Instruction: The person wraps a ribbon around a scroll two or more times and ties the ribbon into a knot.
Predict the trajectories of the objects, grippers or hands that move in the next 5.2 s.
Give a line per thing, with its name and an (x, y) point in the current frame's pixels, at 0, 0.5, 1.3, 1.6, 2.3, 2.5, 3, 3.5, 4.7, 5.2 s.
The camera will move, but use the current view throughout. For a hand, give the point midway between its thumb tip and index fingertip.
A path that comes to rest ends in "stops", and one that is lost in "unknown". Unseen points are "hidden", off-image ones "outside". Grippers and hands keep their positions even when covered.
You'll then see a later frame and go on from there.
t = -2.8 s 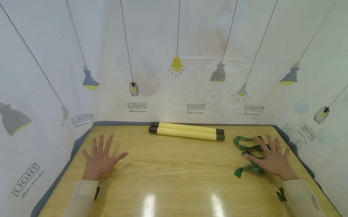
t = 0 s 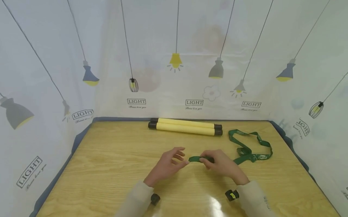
green ribbon: (247, 156) (248, 153) (243, 154) (244, 153) (227, 157) (224, 157) (216, 156) (212, 156) stops
left hand: (186, 152) (191, 161) (175, 157) (168, 155) (150, 152) (144, 151) (130, 153) (127, 155) (169, 125) (185, 124)
right hand: (199, 158) (195, 162) (209, 158) (217, 157) (233, 157) (238, 157) (244, 156) (242, 156) stops

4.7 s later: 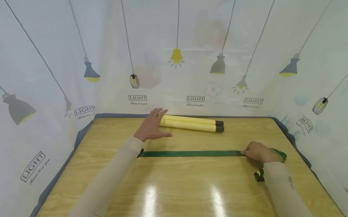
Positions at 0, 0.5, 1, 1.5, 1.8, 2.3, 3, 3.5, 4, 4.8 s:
yellow scroll with dark end caps: (187, 124) (187, 124) (187, 124) (186, 123) (186, 123) (183, 121) (182, 131) (181, 137) (183, 148) (186, 156)
left hand: (170, 122) (186, 120) (192, 123) (192, 123) (192, 124) (189, 122) (188, 128) (186, 133) (185, 137) (188, 147)

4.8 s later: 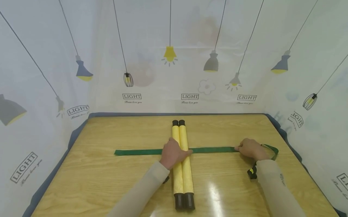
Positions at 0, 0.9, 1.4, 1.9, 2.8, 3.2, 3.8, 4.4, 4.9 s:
green ribbon: (204, 149) (204, 150) (204, 151) (204, 150) (201, 151) (200, 152) (197, 152) (194, 151) (194, 151)
left hand: (183, 145) (176, 140) (160, 145) (149, 150) (139, 150) (129, 148) (105, 146) (89, 147) (85, 153)
right hand: (236, 149) (235, 148) (236, 149) (235, 148) (240, 149) (247, 148) (254, 148) (268, 144) (287, 147)

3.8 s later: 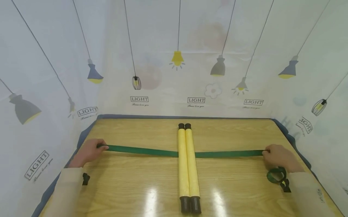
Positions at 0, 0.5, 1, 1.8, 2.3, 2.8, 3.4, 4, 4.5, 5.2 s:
green ribbon: (202, 155) (200, 154) (200, 154) (200, 154) (200, 154) (199, 154) (199, 153) (198, 152) (198, 152) (197, 148)
left hand: (112, 147) (97, 147) (93, 153) (119, 142) (145, 152) (145, 152) (143, 145) (146, 123) (162, 119) (181, 129)
right hand: (261, 153) (276, 149) (295, 152) (265, 141) (250, 150) (250, 153) (249, 141) (236, 129) (215, 127) (196, 125)

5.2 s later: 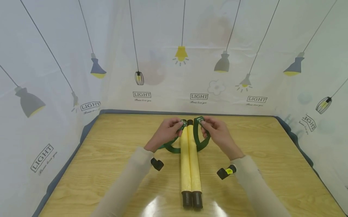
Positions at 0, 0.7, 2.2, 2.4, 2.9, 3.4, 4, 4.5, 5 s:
green ribbon: (199, 145) (191, 134) (190, 136) (189, 135) (186, 135) (187, 136) (187, 137) (189, 134) (191, 131)
left hand: (184, 125) (192, 130) (184, 128) (184, 127) (184, 125) (186, 128) (184, 132) (184, 125) (176, 124)
right hand: (199, 121) (191, 126) (203, 117) (197, 134) (197, 142) (187, 136) (189, 137) (196, 133) (212, 129)

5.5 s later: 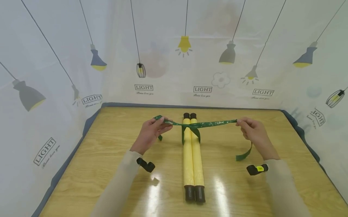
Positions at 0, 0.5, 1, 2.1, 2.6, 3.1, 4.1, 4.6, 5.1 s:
green ribbon: (192, 127) (191, 137) (191, 138) (192, 140) stops
left hand: (167, 119) (149, 122) (144, 127) (133, 123) (115, 123) (153, 128) (175, 140) (174, 138) (178, 136)
right hand: (234, 123) (246, 132) (250, 139) (268, 139) (281, 134) (272, 137) (275, 147) (275, 148) (277, 138)

